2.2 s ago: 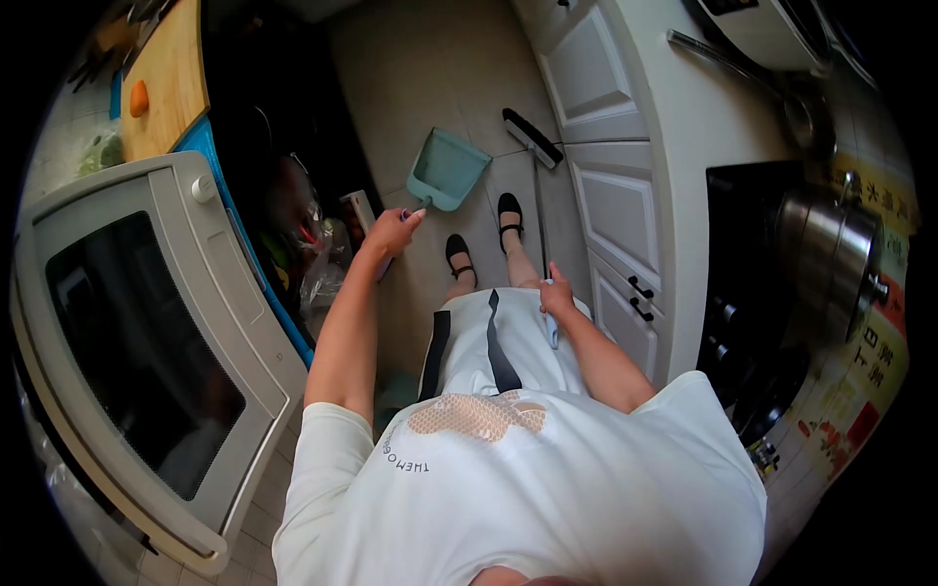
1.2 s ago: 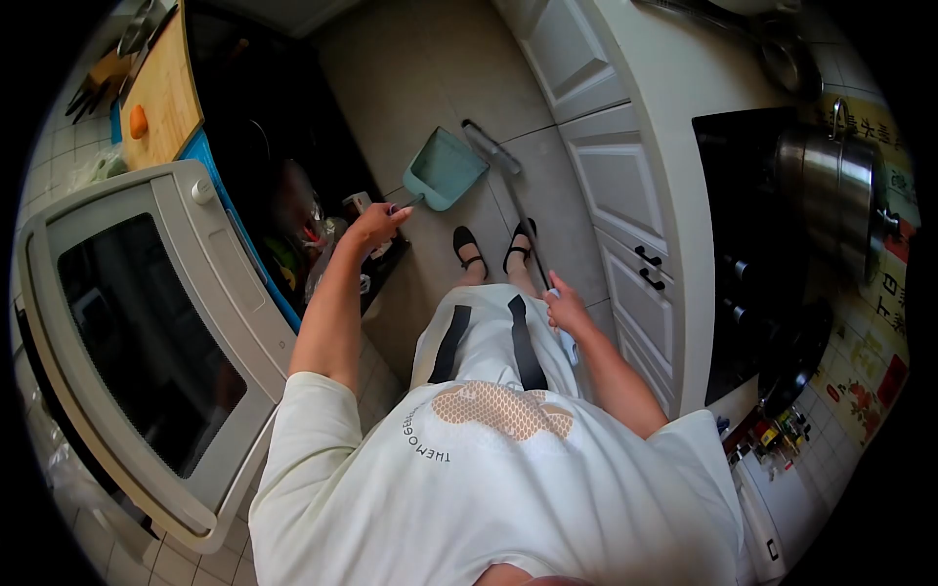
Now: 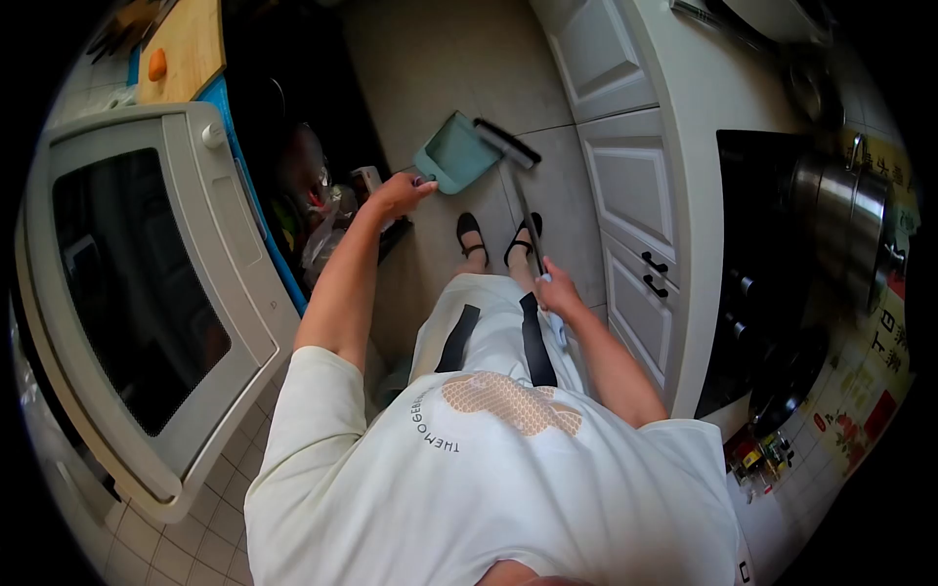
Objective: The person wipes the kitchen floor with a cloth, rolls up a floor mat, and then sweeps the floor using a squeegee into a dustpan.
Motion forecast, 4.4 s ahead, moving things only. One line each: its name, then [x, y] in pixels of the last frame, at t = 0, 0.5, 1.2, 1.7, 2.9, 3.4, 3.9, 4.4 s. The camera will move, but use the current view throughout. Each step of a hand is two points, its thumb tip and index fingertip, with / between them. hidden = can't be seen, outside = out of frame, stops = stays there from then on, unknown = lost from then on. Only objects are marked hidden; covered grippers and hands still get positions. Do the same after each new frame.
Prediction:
mint green long-handled dustpan: [456, 154] [441, 179] [425, 266] [416, 343] [422, 388] [407, 408] [403, 414] [407, 419]
long-handled squeegee broom: [506, 145] [463, 101] [405, 143] [453, 262] [429, 357] [396, 347] [445, 357] [427, 384]
left hand: [438, 185]/[420, 196] [413, 240]/[405, 255] [408, 353]/[410, 360] [402, 396]/[400, 401] [409, 425]/[412, 430] [403, 443]/[406, 447] stops
right hand: [541, 276]/[550, 252] [545, 226]/[545, 199] [523, 213]/[508, 195] [568, 353]/[557, 331] [524, 418]/[520, 398] [477, 405]/[470, 388] [519, 430]/[522, 410] [495, 440]/[494, 423]

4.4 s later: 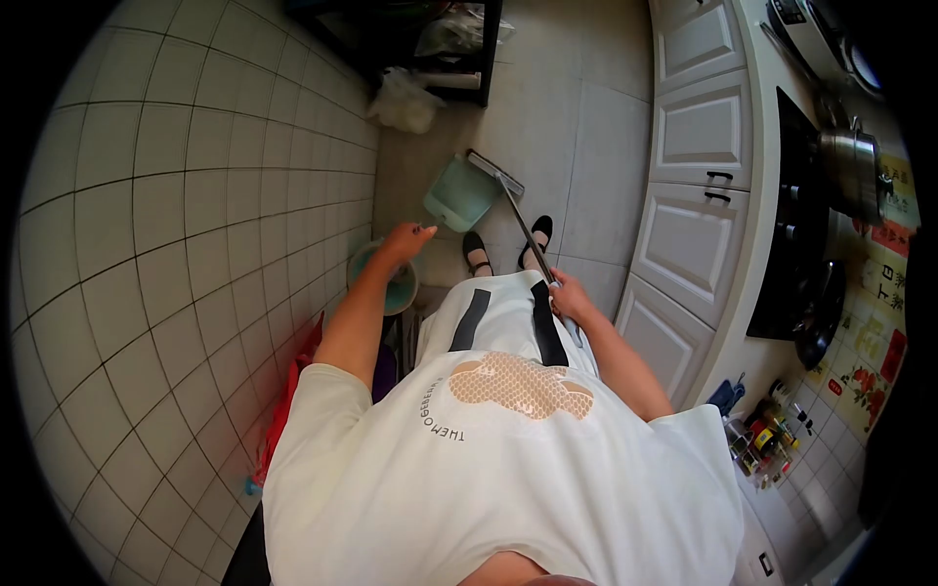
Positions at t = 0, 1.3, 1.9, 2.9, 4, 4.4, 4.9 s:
mint green long-handled dustpan: [460, 195] [428, 194] [412, 209] [539, 149] [576, 200] [594, 221] [616, 244]
long-handled squeegee broom: [497, 176] [479, 171] [388, 158] [645, 121] [633, 334] [610, 400] [625, 375]
left hand: [434, 230]/[420, 244] [412, 241]/[404, 257] [399, 261]/[395, 280] [495, 190]/[481, 203] [531, 166]/[511, 166] [551, 181]/[530, 181] [573, 200]/[551, 200]
right hand: [548, 287]/[549, 267] [554, 266]/[553, 245] [492, 217]/[478, 204] [643, 221]/[650, 208] [548, 373]/[554, 377] [560, 403]/[556, 405] [585, 368]/[582, 365]

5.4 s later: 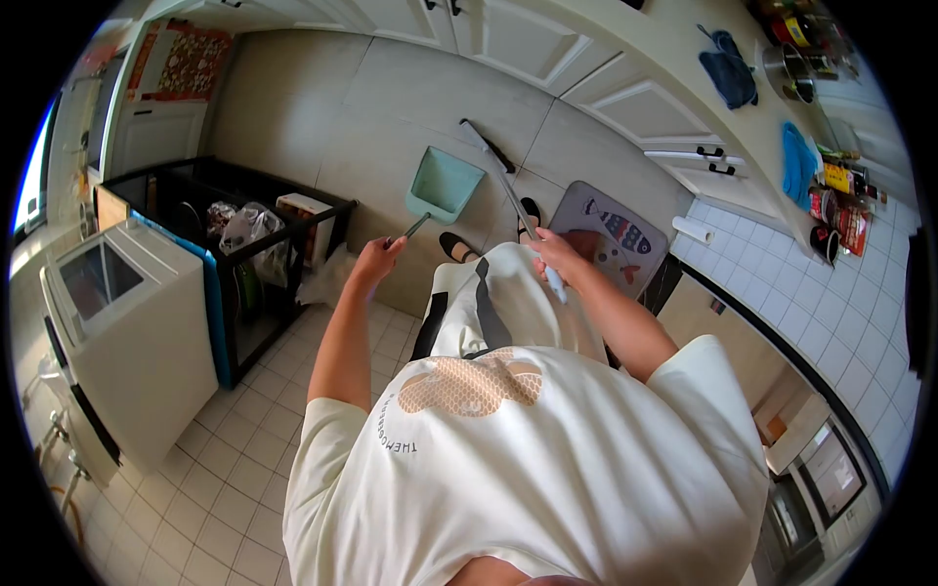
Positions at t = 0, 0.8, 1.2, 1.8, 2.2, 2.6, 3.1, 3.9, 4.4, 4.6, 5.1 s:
mint green long-handled dustpan: [444, 185] [421, 190] [418, 196] [428, 196] [422, 205] [408, 254] [400, 277] [474, 239] [492, 212] [485, 207] [452, 229]
long-handled squeegee broom: [487, 146] [472, 122] [433, 169] [517, 149] [440, 184] [478, 142] [404, 242] [692, 225] [669, 189] [630, 155] [505, 131]
left hand: [405, 239]/[394, 258] [404, 243]/[395, 258] [404, 244]/[399, 258] [405, 258]/[395, 276] [413, 270]/[402, 287] [393, 322]/[392, 336] [391, 328]/[390, 339] [419, 310]/[421, 321] [432, 304]/[435, 315] [434, 305]/[438, 315] [419, 316]/[425, 326]
right hand: [532, 242]/[538, 229] [522, 217]/[527, 199] [539, 266]/[538, 246] [576, 247]/[580, 232] [562, 256]/[558, 242] [549, 231]/[553, 210] [502, 310]/[502, 288] [665, 262]/[663, 266] [626, 222]/[621, 223] [580, 225]/[588, 220] [512, 246]/[522, 228]

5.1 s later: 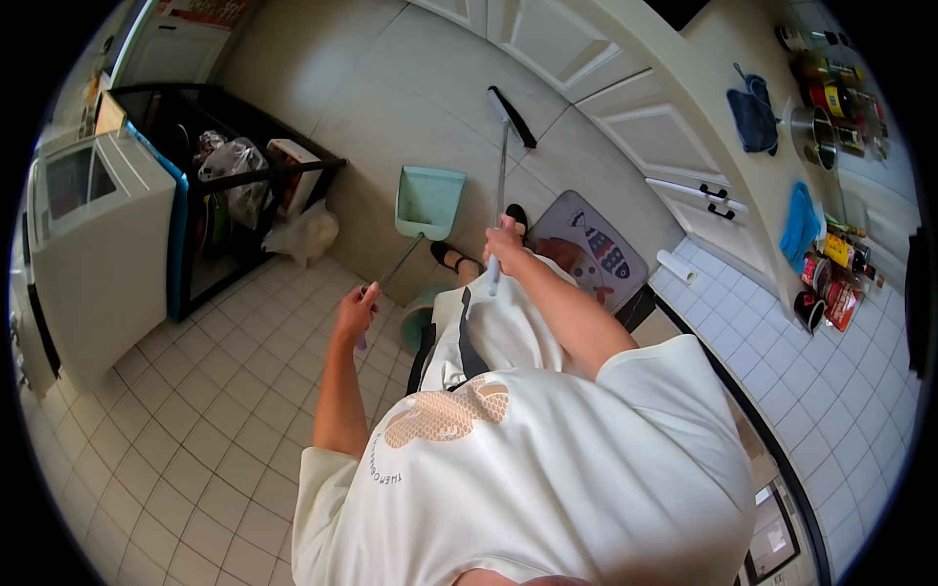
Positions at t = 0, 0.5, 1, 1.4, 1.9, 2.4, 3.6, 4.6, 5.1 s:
mint green long-handled dustpan: [429, 202] [399, 216] [386, 222] [385, 220] [383, 222] [355, 245] [350, 259] [328, 288] [352, 282]
long-handled squeegee broom: [510, 117] [517, 107] [397, 194] [517, 152] [445, 178] [425, 178] [462, 254] [407, 287] [374, 179]
left hand: [375, 284]/[379, 297] [373, 284]/[375, 297] [369, 277]/[370, 289] [370, 277]/[370, 292] [373, 278]/[372, 293] [347, 312]/[351, 326] [377, 365]/[397, 374] [367, 398]/[387, 398] [385, 381]/[405, 385]
right hand: [488, 234]/[503, 219] [533, 202]/[545, 187] [500, 280]/[499, 258] [571, 269]/[585, 252] [490, 283]/[502, 263] [489, 267]/[500, 246] [528, 201]/[540, 198] [458, 231]/[457, 226] [454, 100]/[453, 99]

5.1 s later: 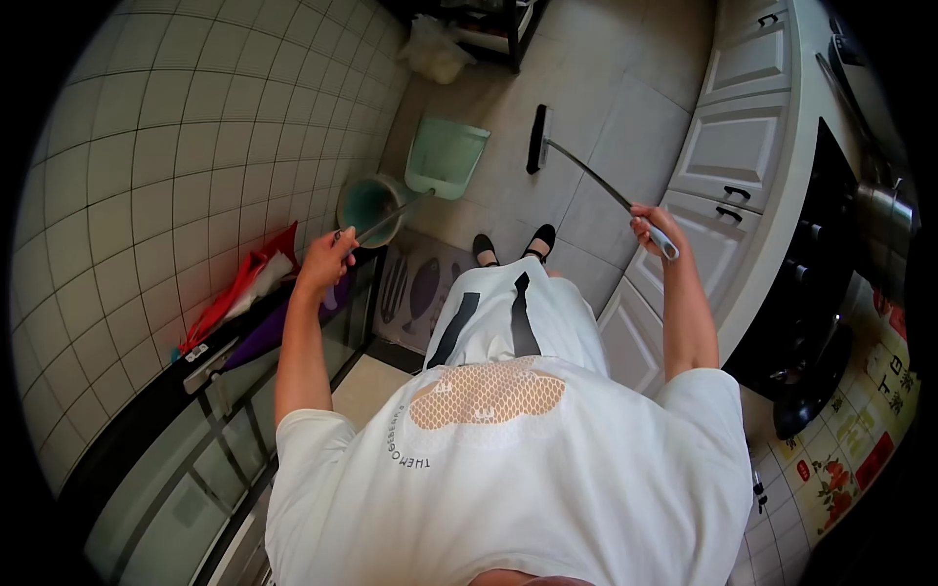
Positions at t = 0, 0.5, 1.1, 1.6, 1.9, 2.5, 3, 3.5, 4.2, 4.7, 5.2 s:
mint green long-handled dustpan: [446, 157] [440, 173] [434, 164] [453, 138] [473, 130] [482, 133] [483, 133] [481, 138] [519, 129] [603, 103] [630, 85]
long-handled squeegee broom: [539, 139] [457, 106] [441, 91] [544, 107] [566, 80] [533, 121] [577, 130] [512, 125] [651, 154] [703, 86] [653, 87]
left hand: [353, 229]/[354, 248] [349, 250]/[351, 267] [350, 235]/[347, 253] [380, 189]/[368, 205] [408, 172]/[392, 184] [435, 161]/[417, 174] [437, 163]/[417, 174] [441, 167]/[421, 178] [480, 141]/[460, 149] [553, 112]/[530, 120] [596, 92]/[574, 98]
right hand: [633, 209]/[631, 205] [553, 165]/[551, 163] [519, 137]/[524, 144] [619, 214]/[623, 225] [629, 222]/[629, 209] [557, 246]/[563, 225] [582, 266]/[594, 246] [547, 272]/[557, 247] [603, 278]/[620, 266] [685, 165]/[688, 156] [650, 204]/[650, 192]

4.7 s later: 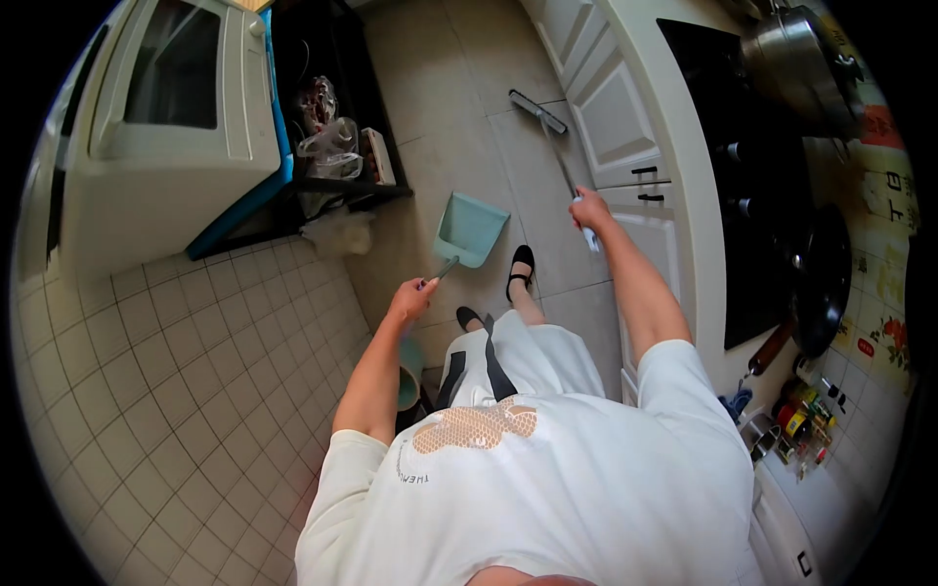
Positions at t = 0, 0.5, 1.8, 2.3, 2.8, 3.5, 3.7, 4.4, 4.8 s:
mint green long-handled dustpan: [469, 230] [477, 193] [510, 220] [513, 213] [491, 200] [462, 190] [443, 186] [451, 78] [421, 20]
long-handled squeegee broom: [538, 114] [498, 168] [611, 390] [615, 316] [558, 206] [502, 176] [471, 163] [501, 30] outside
left hand: [438, 281]/[429, 296] [455, 234]/[445, 250] [456, 221]/[444, 235] [464, 221]/[451, 236] [462, 221]/[451, 236] [454, 220]/[441, 235] [440, 216]/[429, 229] [424, 90]/[422, 111] [394, 38]/[396, 58]
right hand: [576, 209]/[575, 191] [563, 287]/[561, 266] [550, 413]/[551, 412] [549, 345]/[557, 343] [508, 308]/[527, 292] [501, 292]/[514, 271] [495, 289]/[510, 264] [546, 136]/[553, 120] [509, 52]/[514, 41]

